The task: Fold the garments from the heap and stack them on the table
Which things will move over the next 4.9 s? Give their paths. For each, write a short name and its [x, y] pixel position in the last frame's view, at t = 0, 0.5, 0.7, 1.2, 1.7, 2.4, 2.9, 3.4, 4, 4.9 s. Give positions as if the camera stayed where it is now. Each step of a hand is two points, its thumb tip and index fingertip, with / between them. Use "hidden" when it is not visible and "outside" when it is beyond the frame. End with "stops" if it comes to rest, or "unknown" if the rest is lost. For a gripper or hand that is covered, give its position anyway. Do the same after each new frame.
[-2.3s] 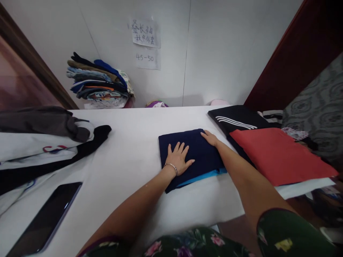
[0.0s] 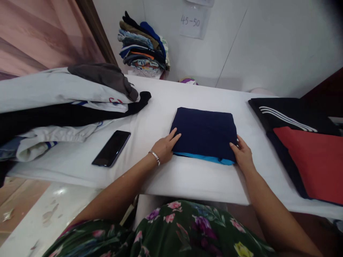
left hand: [169, 151]/[181, 134] [169, 152]/[177, 136] [181, 137]/[180, 125] [198, 123]/[188, 114] [195, 121]/[185, 114] [188, 116]/[180, 112] [191, 135]/[185, 123] unknown
right hand: [230, 143]/[234, 133] [231, 143]/[236, 133] [223, 133]/[227, 119] [211, 122]/[215, 117] [212, 120]/[218, 116] [216, 124]/[217, 119] [222, 149]/[224, 138] [233, 146]/[234, 140] [236, 148]/[241, 138] [240, 153]/[234, 139]

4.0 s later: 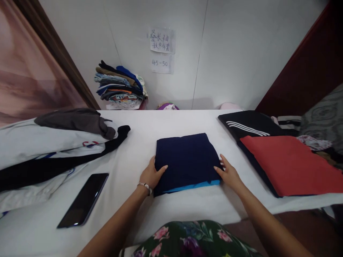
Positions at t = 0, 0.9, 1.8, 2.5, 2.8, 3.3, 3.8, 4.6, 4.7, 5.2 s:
left hand: [166, 165]/[157, 156] [149, 169]/[160, 158] [158, 165]/[166, 157] [160, 144]/[160, 148] [170, 141]/[165, 135] [179, 147]/[171, 141] [164, 148]/[158, 145] [166, 154]/[165, 156] [166, 155]/[165, 157] unknown
right hand: [214, 165]/[218, 154] [220, 169]/[212, 156] [213, 158]/[204, 158] [205, 140]/[205, 143] [195, 141]/[196, 133] [190, 141]/[194, 136] [201, 148]/[204, 142] [211, 156]/[208, 155] [211, 157]/[208, 153] [212, 153]/[207, 154]

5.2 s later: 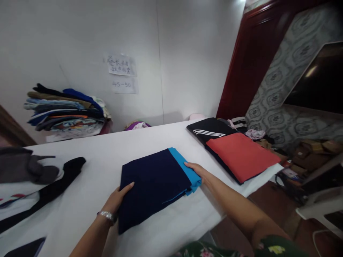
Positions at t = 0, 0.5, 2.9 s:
navy top with light blue trim: [155, 183] [154, 185] [241, 150]
right hand: [184, 164]/[181, 167] [185, 169]/[181, 165] [244, 138]/[246, 136]

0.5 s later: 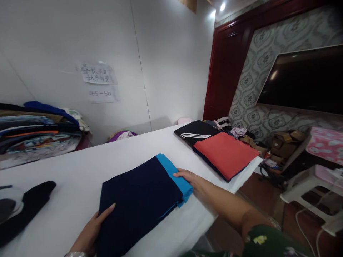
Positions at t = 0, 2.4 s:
navy top with light blue trim: [140, 200] [226, 149]
right hand: [173, 176]/[170, 173] [227, 138]/[229, 135]

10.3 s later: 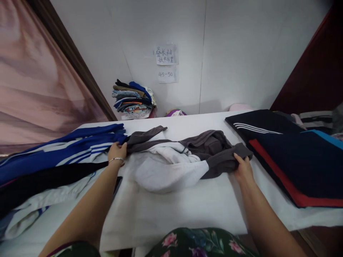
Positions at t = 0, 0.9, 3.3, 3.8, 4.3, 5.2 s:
white zip hoodie with gray sleeves: [180, 158] [180, 160] hidden [196, 122] [192, 149] [190, 169]
right hand: [234, 154]/[240, 150] [199, 166]/[195, 173] unknown

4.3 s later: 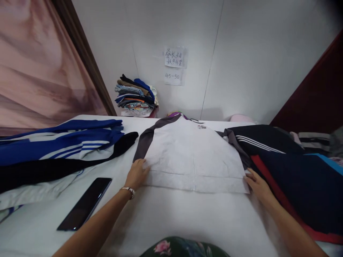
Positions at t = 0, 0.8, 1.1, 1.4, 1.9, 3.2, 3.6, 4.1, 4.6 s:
white zip hoodie with gray sleeves: [192, 157] [189, 181] [188, 181] stops
left hand: [150, 165]/[148, 160] [130, 188]/[128, 181] [133, 191]/[129, 185] [133, 190]/[128, 182] [128, 191]/[126, 184] [168, 166]/[165, 156] [161, 161]/[157, 155] [159, 160]/[156, 155] [157, 159]/[151, 154]
right hand: [244, 177]/[245, 170] [254, 221]/[247, 203] [249, 214]/[244, 201] [224, 197]/[219, 181] [210, 191]/[208, 179] [211, 191]/[206, 178] [242, 198]/[241, 186] [225, 191]/[224, 180] [233, 189]/[233, 180]

